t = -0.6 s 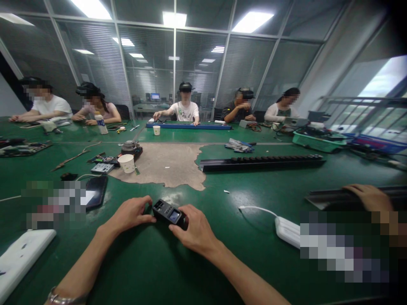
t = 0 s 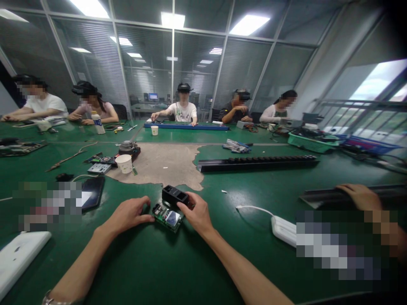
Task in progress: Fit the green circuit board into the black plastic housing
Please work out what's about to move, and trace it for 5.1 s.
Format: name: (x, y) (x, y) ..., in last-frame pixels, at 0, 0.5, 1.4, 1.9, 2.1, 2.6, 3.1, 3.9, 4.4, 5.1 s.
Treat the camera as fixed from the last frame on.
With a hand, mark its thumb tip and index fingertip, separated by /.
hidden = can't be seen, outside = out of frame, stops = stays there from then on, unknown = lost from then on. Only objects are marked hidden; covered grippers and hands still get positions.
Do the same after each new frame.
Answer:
black plastic housing: (176, 198) (176, 197) (166, 208) (167, 215) (168, 216) (172, 204) (176, 199) (177, 195) (171, 210) (168, 218)
right hand: (181, 203)/(184, 194) (181, 208)/(190, 190) (176, 219)/(179, 210) (173, 232)/(178, 210) (172, 232)/(177, 211) (177, 214)/(180, 207) (181, 205)/(184, 194) (182, 202)/(185, 196) (176, 222)/(178, 210) (173, 234)/(178, 210)

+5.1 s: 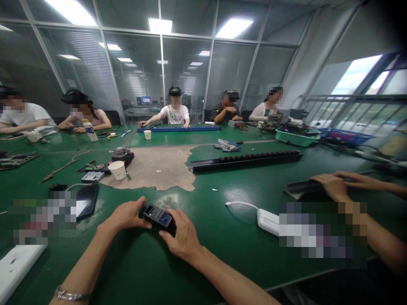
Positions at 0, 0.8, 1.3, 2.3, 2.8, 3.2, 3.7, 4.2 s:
black plastic housing: (160, 219) (170, 197) (171, 196) (160, 209) (158, 218) (160, 218) (169, 199) (170, 199)
left hand: (148, 225)/(144, 209) (148, 220)/(147, 208) (149, 221)/(153, 206) (148, 223)/(151, 214) (146, 224)/(153, 208) (146, 223)/(153, 207) (147, 222)/(154, 208) (149, 223)/(151, 216)
right hand: (164, 233)/(168, 210) (173, 204)/(176, 191) (174, 204)/(178, 192) (165, 220)/(167, 207) (164, 228)/(165, 211) (163, 231)/(165, 215) (172, 204)/(174, 194) (172, 208)/(178, 192)

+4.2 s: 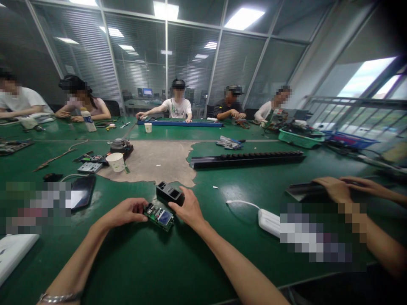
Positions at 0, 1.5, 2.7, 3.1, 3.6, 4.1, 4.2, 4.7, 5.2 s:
black plastic housing: (170, 194) (158, 216) (168, 194) (163, 202) (158, 211) (157, 216) (158, 217) (160, 200) (166, 197)
right hand: (172, 204)/(179, 188) (163, 230)/(168, 212) (173, 202)/(178, 189) (169, 209)/(172, 201) (164, 224)/(167, 208) (163, 232)/(167, 213) (162, 233)/(168, 210) (165, 209)/(167, 197) (170, 205)/(172, 194)

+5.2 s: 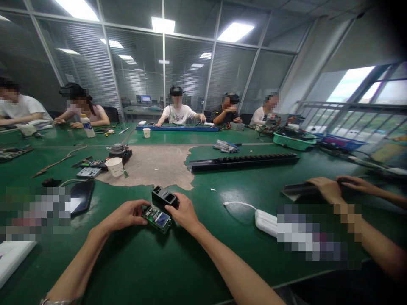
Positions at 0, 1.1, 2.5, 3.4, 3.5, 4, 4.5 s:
black plastic housing: (165, 199) (160, 212) (151, 207) (172, 197) (172, 197) (164, 197) (153, 206)
green circuit board: (157, 218) (155, 222) (152, 210) (152, 212) (153, 213) (153, 212) hidden
left hand: (147, 222)/(151, 208) (147, 220)/(147, 215) (145, 213)/(147, 201) (147, 213)/(147, 208) stops
right hand: (168, 207)/(171, 196) (164, 224)/(168, 209) (150, 218)/(157, 210) (171, 206)/(179, 197) (171, 207)/(180, 194) (166, 206)/(170, 200) (152, 220)/(159, 204)

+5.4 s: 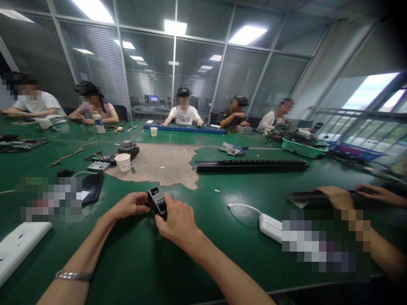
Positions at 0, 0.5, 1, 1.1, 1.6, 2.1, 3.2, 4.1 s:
black plastic housing: (157, 202) (158, 198) (156, 204) (155, 208) (158, 208) (175, 192) (164, 202) (160, 204)
right hand: (159, 215)/(165, 201) (162, 207)/(166, 200) (159, 217)/(163, 202) (159, 222)/(163, 203) (159, 219)/(164, 204) (178, 200)/(181, 193) (166, 213)/(171, 202) (161, 217)/(167, 200)

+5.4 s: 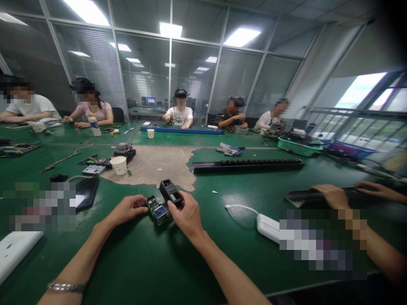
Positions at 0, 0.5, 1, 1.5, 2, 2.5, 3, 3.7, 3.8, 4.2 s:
black plastic housing: (171, 194) (175, 199) (170, 196) (157, 202) (157, 210) (158, 203) (175, 197) (165, 197) (161, 202) (157, 204)
right hand: (173, 202)/(176, 194) (173, 209)/(183, 197) (172, 205)/(175, 200) (159, 213)/(164, 204) (155, 224)/(164, 208) (161, 212)/(164, 201) (176, 204)/(180, 197) (169, 207)/(172, 202) (165, 210)/(169, 204) (160, 214)/(164, 205)

